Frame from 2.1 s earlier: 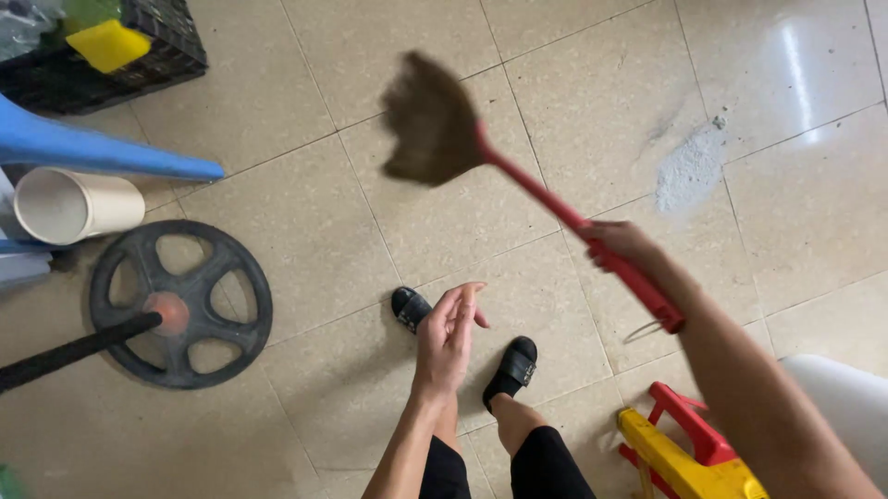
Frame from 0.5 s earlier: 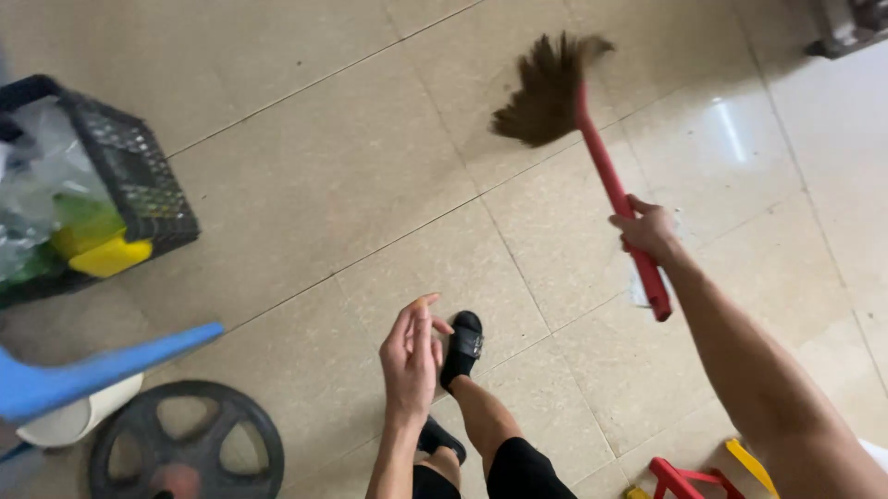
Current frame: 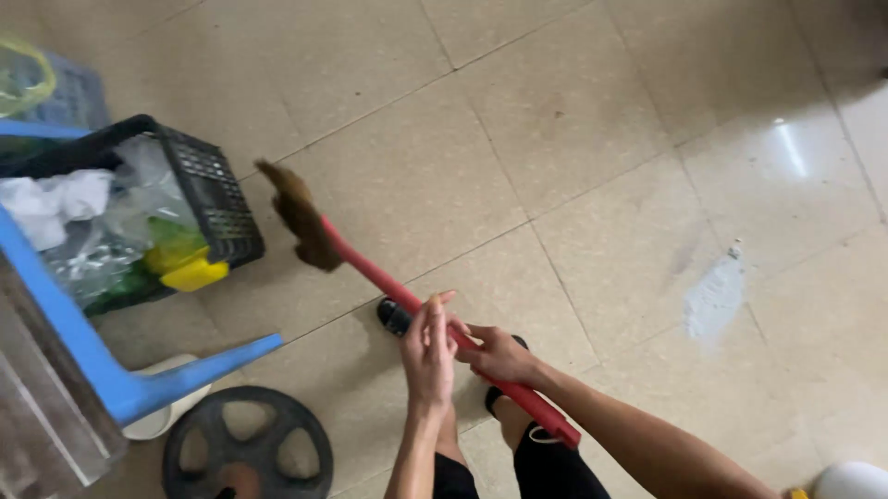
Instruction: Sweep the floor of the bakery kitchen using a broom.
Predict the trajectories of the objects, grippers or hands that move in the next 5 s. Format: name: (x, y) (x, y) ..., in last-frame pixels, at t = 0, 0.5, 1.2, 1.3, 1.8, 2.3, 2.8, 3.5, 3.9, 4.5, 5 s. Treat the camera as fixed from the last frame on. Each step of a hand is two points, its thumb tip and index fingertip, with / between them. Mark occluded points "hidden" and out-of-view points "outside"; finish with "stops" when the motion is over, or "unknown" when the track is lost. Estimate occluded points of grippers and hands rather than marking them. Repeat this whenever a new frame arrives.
grass broom with red handle: (377, 277) (480, 133) (311, 177) (289, 228) (510, 40) (346, 28) (294, 45) (308, 60) (301, 53) (225, 183) outside
black plastic crate of bags: (139, 215) (139, 215) (139, 215) (139, 215) (139, 215) (139, 215) (160, 224) (149, 262) (157, 266) (145, 261) (145, 261)
left hand: (436, 307)/(454, 296) (374, 254)/(398, 251) (285, 175)/(316, 172) (285, 170)/(314, 169) (332, 126)/(353, 126) (279, 111)/(269, 111) (203, 128)/(186, 99) (125, 192)/(79, 182) (193, 292)/(192, 286) (196, 174)/(199, 178) (269, 95)/(270, 92)
right hand: (460, 347)/(455, 315) (532, 177)/(532, 182) (385, 262)/(392, 238) (371, 275)/(377, 270) (533, 120)/(548, 90) (409, 114)/(412, 90) (362, 126)/(370, 97) (373, 124)/(379, 96) (355, 98)/(368, 100) (306, 186)/(306, 188) (488, 18)/(496, 19)

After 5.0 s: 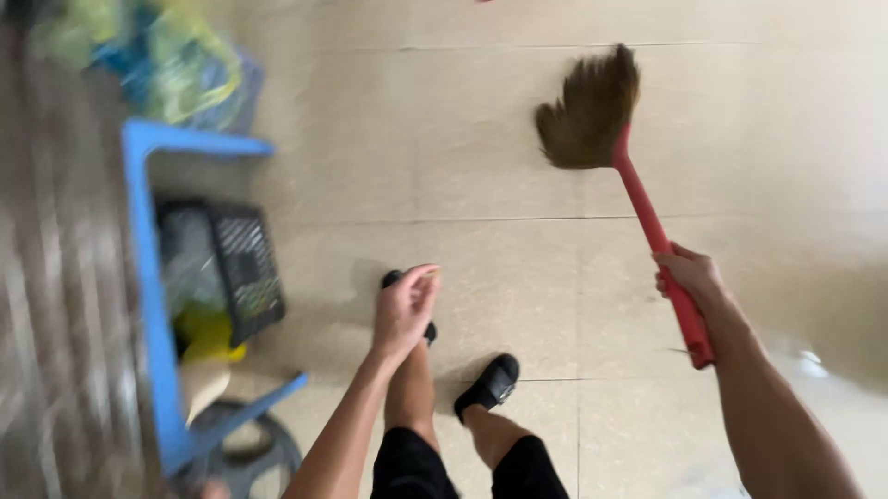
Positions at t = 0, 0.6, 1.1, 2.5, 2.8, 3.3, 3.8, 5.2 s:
grass broom with red handle: (638, 198) (392, 91) (516, 109) outside outside outside outside outside
small red plastic stool: hidden outside outside (353, 114) (339, 160) stops
left hand: (434, 284)/(432, 271) (368, 162)/(370, 152) (369, 114)/(370, 111) outside outside outside outside outside
right hand: (644, 257)/(647, 251) (443, 205)/(452, 175) (549, 169)/(548, 172) (536, 32)/(516, 18) (463, 11)/(455, 23) (811, 36)/(812, 50) outside outside

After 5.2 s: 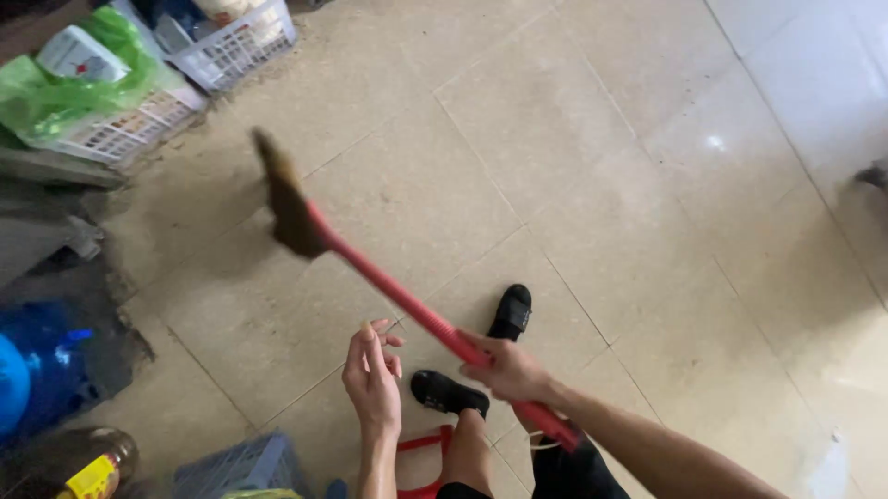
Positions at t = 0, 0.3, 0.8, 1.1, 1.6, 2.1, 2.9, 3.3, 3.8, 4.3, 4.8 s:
grass broom with red handle: (380, 281) (258, 280) (472, 124) (412, 133) (623, 61) (486, 42) (558, 67) (704, 38) outside (805, 41) (655, 87)
left hand: (364, 331)/(385, 324) (344, 334)/(362, 321) (431, 259)/(445, 256) (472, 196)/(482, 198) (538, 147)/(545, 158) (516, 114)/(523, 127) (527, 56)/(536, 76) (621, 42)/(622, 61) (701, 26)/(694, 46) (728, 57)/(722, 76) (689, 75)/(681, 96)
right hand: (462, 368)/(457, 326) (326, 312)/(322, 292) (496, 214)/(505, 189) (464, 196)/(461, 178) (626, 112)/(621, 111) (517, 141)/(523, 127) (581, 124)/(580, 123) (690, 134)/(703, 117) (635, 47)/(627, 47) (784, 84)/(787, 86) (679, 172)/(669, 157)

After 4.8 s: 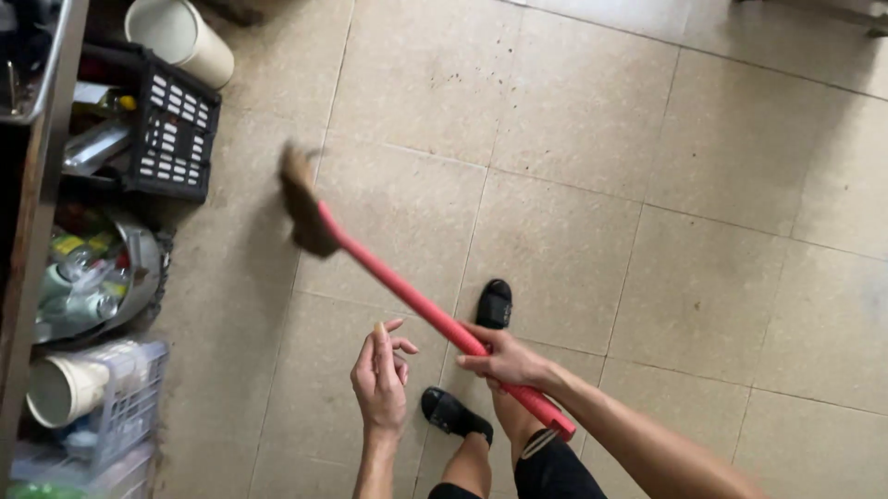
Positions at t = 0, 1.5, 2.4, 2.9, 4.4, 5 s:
grass broom with red handle: (393, 281) (635, 182) (608, 246) (732, 128) (805, 58) (681, 294)
left hand: (378, 332)/(400, 323) (571, 165)/(576, 174) (542, 72)/(548, 100) (553, 79)/(557, 107) outside outside/(873, 105)
right hand: (462, 362)/(458, 319) (706, 241)/(698, 227) (643, 335)/(650, 320) (673, 213)/(706, 202) (731, 68)/(726, 79) (623, 245)/(622, 247)

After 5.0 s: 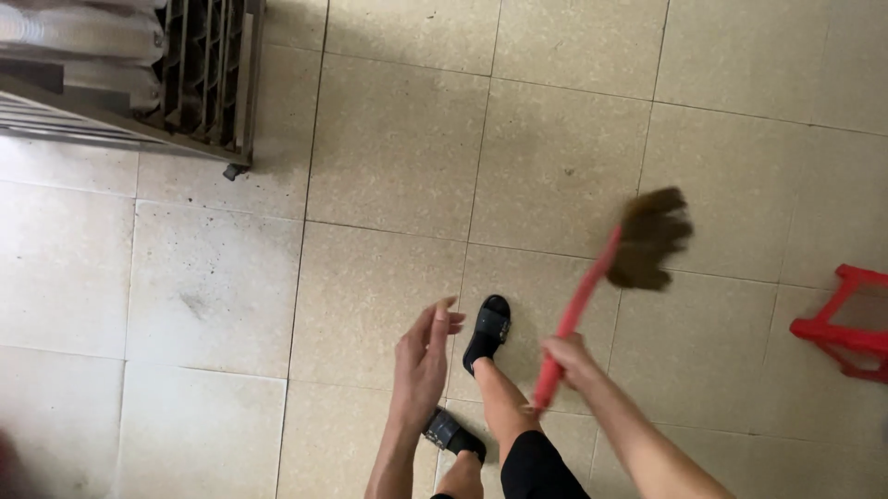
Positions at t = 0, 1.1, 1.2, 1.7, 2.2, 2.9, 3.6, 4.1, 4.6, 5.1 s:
grass broom with red handle: (591, 281) (638, 155) (579, 138) outside outside outside outside outside outside outside
left hand: (441, 310)/(453, 299) (391, 121)/(417, 136) (369, 113)/(396, 136) outside/(269, 15) outside outside outside outside outside outside
right hand: (545, 347)/(548, 350) (599, 232)/(604, 233) (534, 205)/(539, 205) (322, 39)/(331, 42) (621, 81)/(642, 67) outside/(383, 11) (677, 30)/(695, 17) outside outside outside

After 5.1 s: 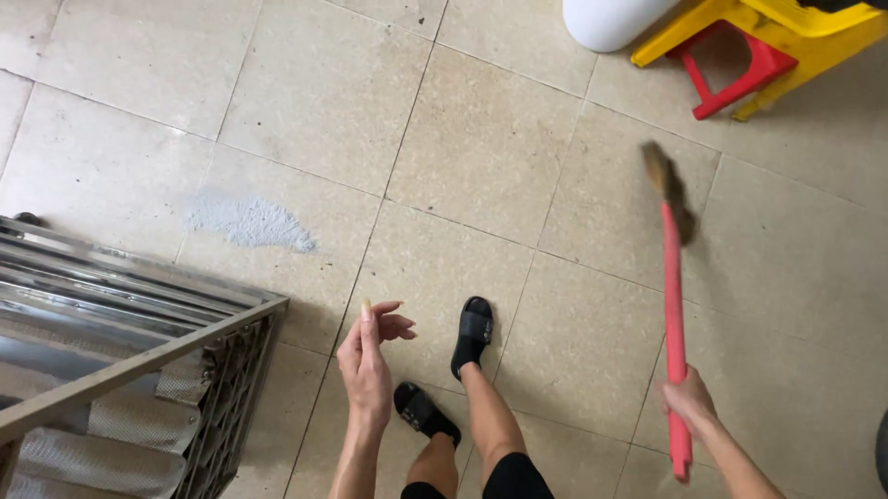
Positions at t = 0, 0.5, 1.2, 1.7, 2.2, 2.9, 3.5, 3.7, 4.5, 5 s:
grass broom with red handle: (673, 284) (403, 227) (581, 125) (340, 115) outside (419, 14) outside outside outside outside
left hand: (365, 310)/(399, 306) (373, 242)/(403, 238) (368, 168)/(402, 168) (259, 112)/(299, 114) (268, 22)/(309, 30) outside outside outside outside outside
right hand: (654, 378)/(667, 368) (389, 333)/(403, 322) (597, 216)/(604, 214) (363, 205)/(379, 191) (454, 66)/(452, 77) (431, 95)/(439, 64) outside outside outside outside

